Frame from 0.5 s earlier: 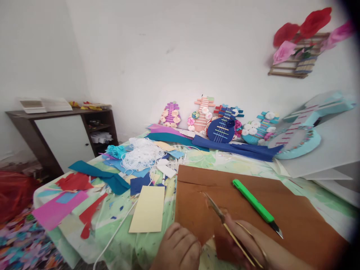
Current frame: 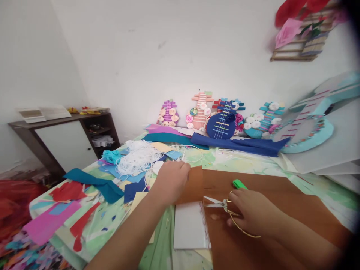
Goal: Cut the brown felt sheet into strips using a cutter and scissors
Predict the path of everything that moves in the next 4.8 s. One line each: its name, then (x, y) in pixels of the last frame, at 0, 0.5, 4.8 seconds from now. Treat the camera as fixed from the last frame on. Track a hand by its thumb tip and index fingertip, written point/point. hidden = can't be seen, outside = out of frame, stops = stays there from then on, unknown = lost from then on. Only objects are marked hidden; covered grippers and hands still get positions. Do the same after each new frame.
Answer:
gold-handled scissors: (227, 208) (223, 202) (197, 196)
small brown felt piece: (190, 186) (188, 175) (184, 180)
left hand: (184, 171)/(185, 178) (191, 156)/(189, 154) (184, 166)/(182, 162)
right hand: (231, 219)/(236, 212) (223, 214)/(228, 204) (201, 200)/(205, 199)

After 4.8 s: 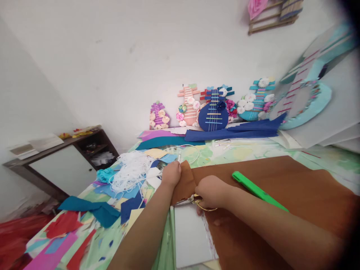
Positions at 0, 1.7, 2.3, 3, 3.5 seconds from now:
gold-handled scissors: (196, 200) (192, 204) (225, 206) (244, 185) (272, 195)
small brown felt piece: (184, 183) (185, 186) (183, 187) (198, 177) (235, 246)
left hand: (181, 169)/(179, 165) (181, 170)/(179, 166) (181, 165)/(180, 162) (192, 155)/(191, 162) outside
right hand: (201, 205)/(205, 202) (197, 205)/(201, 203) (224, 219)/(239, 215) (232, 183)/(233, 193) (258, 195)/(261, 199)

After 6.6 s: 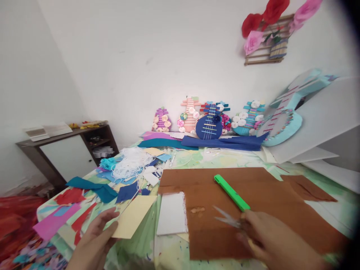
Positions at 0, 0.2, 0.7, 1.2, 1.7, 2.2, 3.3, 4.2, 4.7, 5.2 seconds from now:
gold-handled scissors: (239, 225) (196, 206) (233, 197) (243, 194) (254, 191) (260, 198) stops
pale yellow rectangular card: (135, 216) (138, 206) (199, 219) (215, 212) (211, 210) (200, 209) stops
left hand: (120, 217)/(116, 211) (129, 220)/(125, 213) (185, 231)/(189, 229) (203, 229)/(209, 219) (201, 232)/(207, 217) (198, 244)/(200, 215) (194, 256)/(194, 248) (192, 258)/(196, 250) stops
right hand: (246, 232)/(250, 234) (199, 208)/(202, 211) (234, 199)/(238, 200) unknown

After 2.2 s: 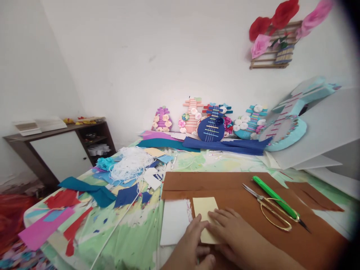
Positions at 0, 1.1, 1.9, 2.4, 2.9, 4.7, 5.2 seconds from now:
green utility cutter: (278, 200) (278, 200) (278, 200) (278, 200) (278, 200) (278, 200) (282, 189)
left hand: (205, 257)/(207, 225) outside/(202, 262) outside/(204, 264) outside/(203, 264) outside/(204, 266) (209, 219)/(205, 220) (210, 222)/(205, 218)
right hand: (221, 249)/(204, 224) (208, 243)/(195, 214) (207, 238)/(195, 214) unknown

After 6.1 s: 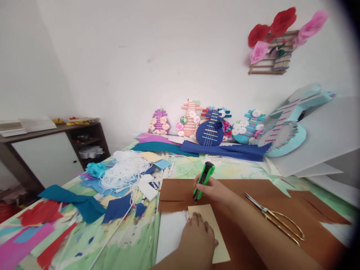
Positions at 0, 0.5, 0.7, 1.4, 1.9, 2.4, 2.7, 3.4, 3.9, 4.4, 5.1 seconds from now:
green utility cutter: (203, 182) (210, 182) (211, 184) (211, 186) (212, 188) (211, 188) (214, 186) (214, 186) (215, 186) stops
right hand: (197, 185)/(196, 182) (195, 193)/(194, 189) (194, 198)/(192, 192) (196, 201)/(193, 195) (196, 202)/(193, 197) (197, 203)/(193, 198) (200, 201)/(196, 197) (199, 201)/(196, 197) (201, 202)/(198, 198) (203, 201)/(200, 197) (204, 202)/(201, 197)

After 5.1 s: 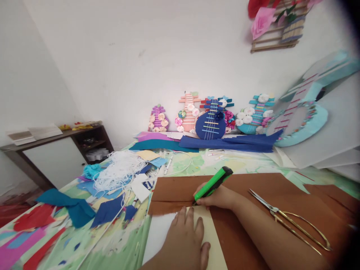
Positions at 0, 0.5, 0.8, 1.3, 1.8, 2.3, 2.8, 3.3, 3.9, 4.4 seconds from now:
green utility cutter: (212, 185) (216, 184) (217, 183) (218, 181) (219, 180) (221, 178) (223, 176) (221, 178) (214, 171) (226, 181)
left hand: (209, 246)/(200, 219) (210, 246)/(199, 217) (211, 247)/(205, 219) (211, 246)/(205, 219) (211, 246)/(204, 219) (210, 248)/(204, 220) (210, 246)/(205, 219) (211, 245)/(205, 219) (214, 249)/(209, 213) (219, 253)/(213, 218)
right hand: (199, 203)/(196, 198) (201, 202)/(200, 198) (203, 201)/(201, 197) (206, 201)/(204, 197) (209, 199)/(208, 197) (210, 197)/(209, 196) (212, 194)/(211, 193) (211, 197)/(210, 196) (205, 188)/(211, 190) (208, 190)/(213, 193)

